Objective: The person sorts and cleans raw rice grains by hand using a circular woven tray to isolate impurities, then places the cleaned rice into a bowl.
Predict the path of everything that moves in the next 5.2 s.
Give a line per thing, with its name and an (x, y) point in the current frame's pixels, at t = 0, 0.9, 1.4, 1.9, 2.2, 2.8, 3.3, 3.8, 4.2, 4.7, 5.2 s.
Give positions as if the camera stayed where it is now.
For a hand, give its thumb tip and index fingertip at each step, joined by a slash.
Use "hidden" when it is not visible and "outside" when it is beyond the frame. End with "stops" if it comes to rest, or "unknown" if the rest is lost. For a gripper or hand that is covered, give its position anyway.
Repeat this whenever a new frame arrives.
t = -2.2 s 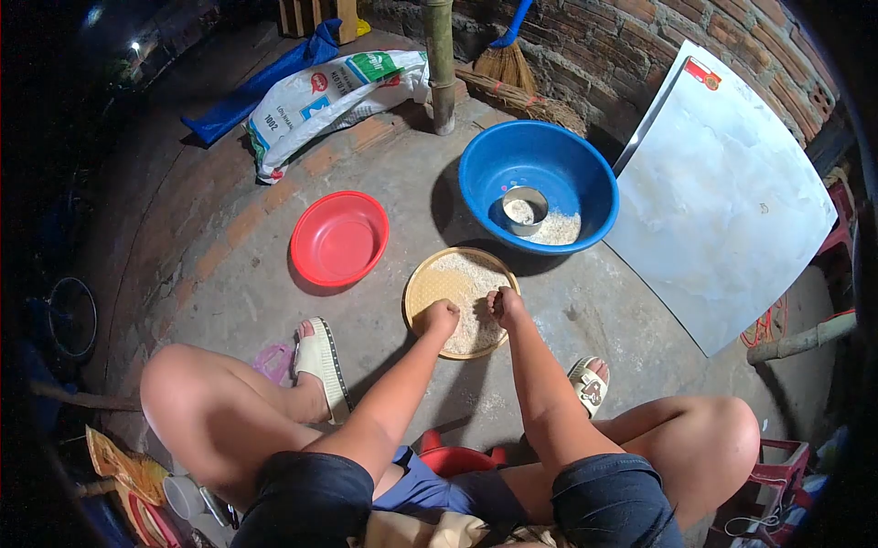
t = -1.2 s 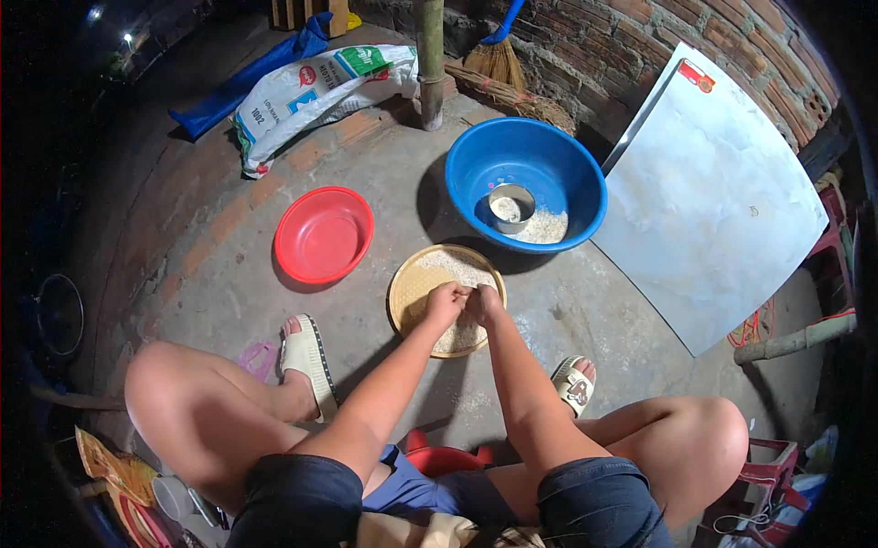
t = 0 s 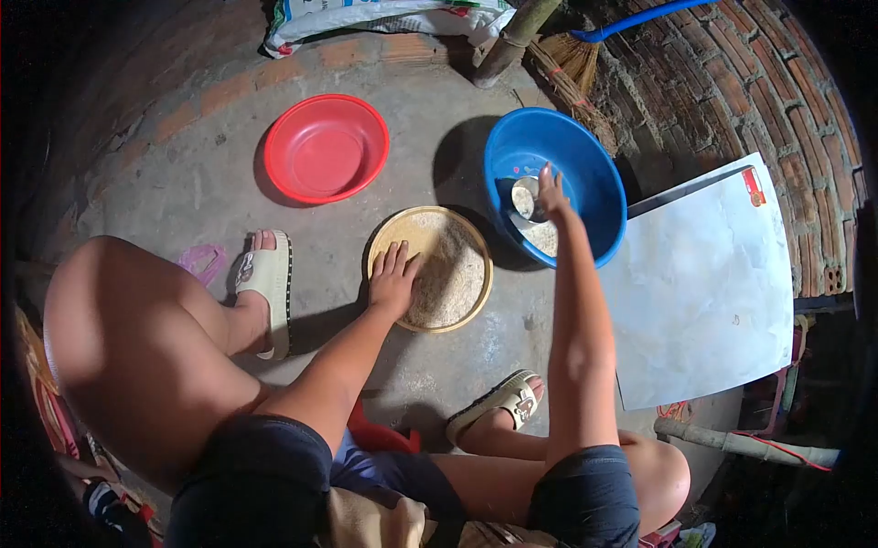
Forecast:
left hand: (416, 279)/(417, 255) (403, 271)/(410, 253) (410, 263)/(412, 254) (406, 241)/(418, 244) (405, 245)/(417, 252) (408, 246)/(417, 249) (403, 243)/(411, 245) (404, 246)/(413, 252) (403, 246)/(411, 250) (403, 245)/(415, 251) (469, 265)/(458, 272)
right hand: (538, 176)/(541, 165) (446, 277)/(458, 257) (439, 288)/(438, 273) (431, 264)/(435, 254) (463, 279)/(469, 271) (461, 274)/(463, 265) (419, 263)/(421, 256) (467, 283)/(469, 274) (417, 274)/(418, 265) (450, 289)/(454, 277) (455, 252)/(443, 260)

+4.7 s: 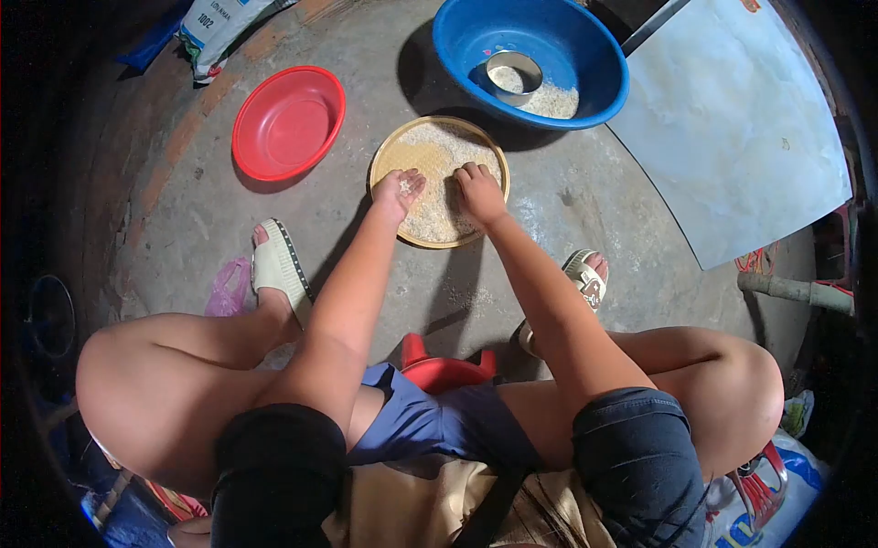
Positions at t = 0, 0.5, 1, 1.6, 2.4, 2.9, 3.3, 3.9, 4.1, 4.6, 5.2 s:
round woven tray: (439, 181) (439, 181) (437, 182) (439, 182) (405, 74) outside outside (500, 51) (449, 30) (459, 49) (494, 54)
left hand: (398, 171)/(413, 171) (468, 159)/(463, 172) (389, 181)/(377, 165) (382, 185)/(357, 173) (297, 62)/(301, 49) unknown
right hand: (462, 193)/(460, 178) (455, 154)/(449, 168) (460, 80)/(455, 95) (451, 156)/(460, 119) (512, 43)/(520, 49) outside outside (620, 44)/(614, 47) (589, 3)/outside (601, 21)/(584, 21) (599, 36)/(587, 52)

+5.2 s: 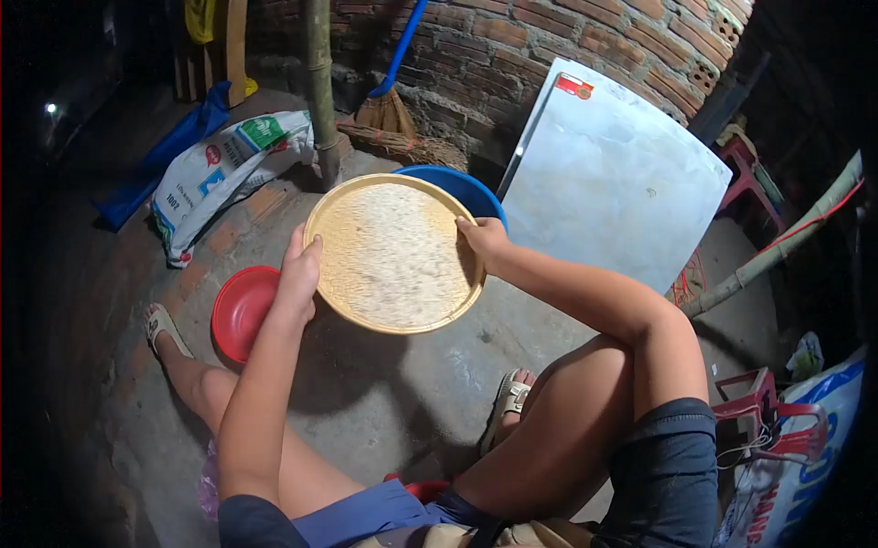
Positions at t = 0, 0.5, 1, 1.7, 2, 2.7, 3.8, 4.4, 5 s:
round woven tray: (394, 253) (372, 262) (387, 262) (382, 262) (360, 269) (356, 254) (358, 370) stops
left hand: (310, 237)/(314, 223) (303, 250)/(309, 237) (312, 251)/(311, 232) (312, 255)/(313, 241) (292, 267)/(295, 250) (274, 250)/(278, 246) (346, 355)/(326, 341) (394, 370)/(392, 366) (354, 317)/(354, 333)
right hand: (457, 217)/(454, 231) (445, 223)/(441, 235) (459, 225)/(456, 232) (455, 220)/(460, 223) (437, 228)/(443, 229) (425, 214)/(430, 214) (399, 346)/(405, 341) (400, 350)/(403, 339) (369, 344)/(355, 348)

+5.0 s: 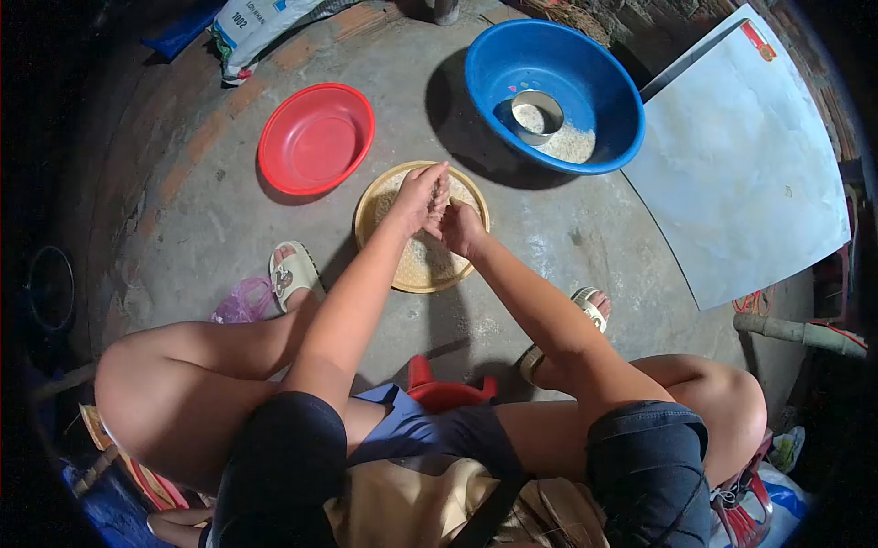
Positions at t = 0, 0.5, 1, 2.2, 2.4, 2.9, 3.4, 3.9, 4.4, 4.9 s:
round woven tray: (423, 226) (423, 226) (423, 226) (423, 226) (423, 226) (423, 226) (423, 226) (422, 226) (463, 217) (456, 221)
left hand: (445, 165)/(438, 185) (440, 154)/(421, 184) (386, 144)/(390, 152) (444, 225)/(442, 196) (445, 223)/(441, 195) (443, 223)/(439, 194) (443, 224)/(440, 197) (384, 207)/(374, 191) (401, 211)/(393, 205) (398, 220)/(389, 215)
right hand: (448, 202)/(430, 202) (428, 196)/(413, 200) (433, 196)/(424, 206) (537, 79)/(536, 90) (561, 74)/(563, 82) (542, 68)/(548, 87) (520, 88)/(524, 86) (463, 195)/(461, 182) (518, 215)/(528, 195) (516, 212)/(524, 196)

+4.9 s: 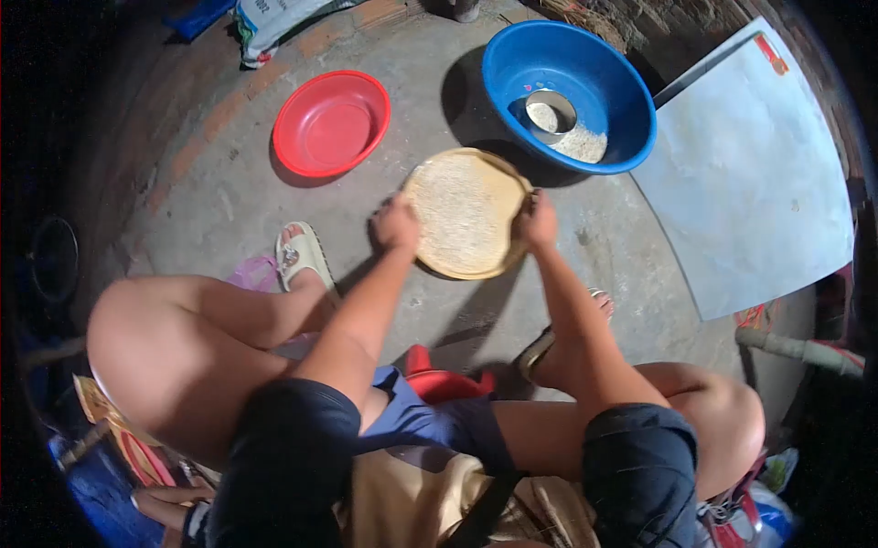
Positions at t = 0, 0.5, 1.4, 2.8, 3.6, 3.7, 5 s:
round woven tray: (465, 214) (429, 213) (445, 217) stops
left hand: (408, 207)/(398, 202) (371, 206)/(365, 199) (465, 227)/(468, 218) (494, 200)/(492, 189) (483, 196)/(482, 191) (467, 197)/(465, 189) (455, 212)/(457, 185)
right hand: (525, 208)/(534, 192) (495, 210)/(500, 196) (513, 214)/(517, 197) (499, 197)/(488, 197) (492, 192)/(478, 194) (490, 191)/(477, 193) (573, 61)/(567, 81)

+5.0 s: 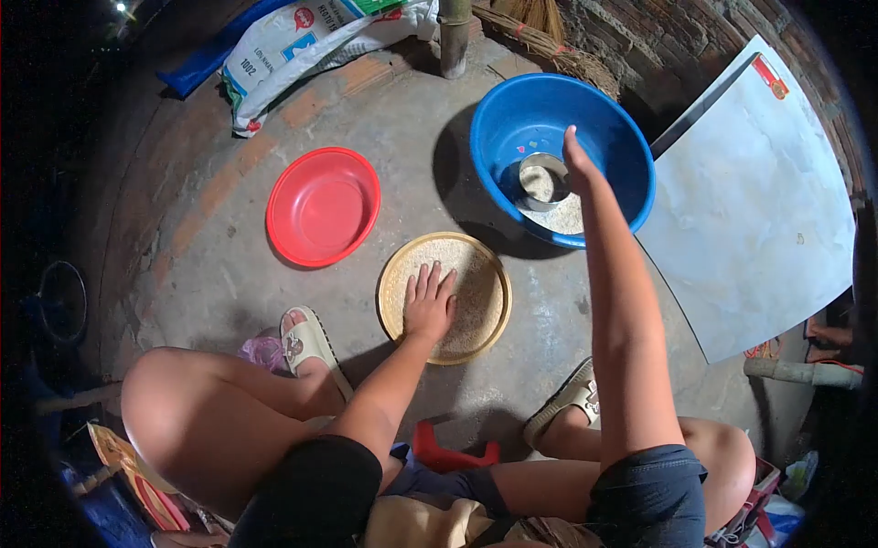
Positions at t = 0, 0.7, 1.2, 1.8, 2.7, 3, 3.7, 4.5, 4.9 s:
left hand: (452, 298)/(453, 271) (442, 276)/(439, 261) (420, 264)/(455, 260) (432, 270)/(452, 257) (425, 268)/(444, 270) (405, 260)/(429, 256) (407, 261)/(428, 259) (442, 261)/(456, 263) (460, 279)/(450, 263)
right hand: (566, 126)/(561, 145) (464, 329)/(461, 314) (442, 311)/(443, 304) (424, 331)/(420, 300) (444, 297)/(443, 283) (476, 322)/(473, 307) (473, 287)/(482, 279) (479, 265)/(456, 273) (462, 272)/(452, 275)

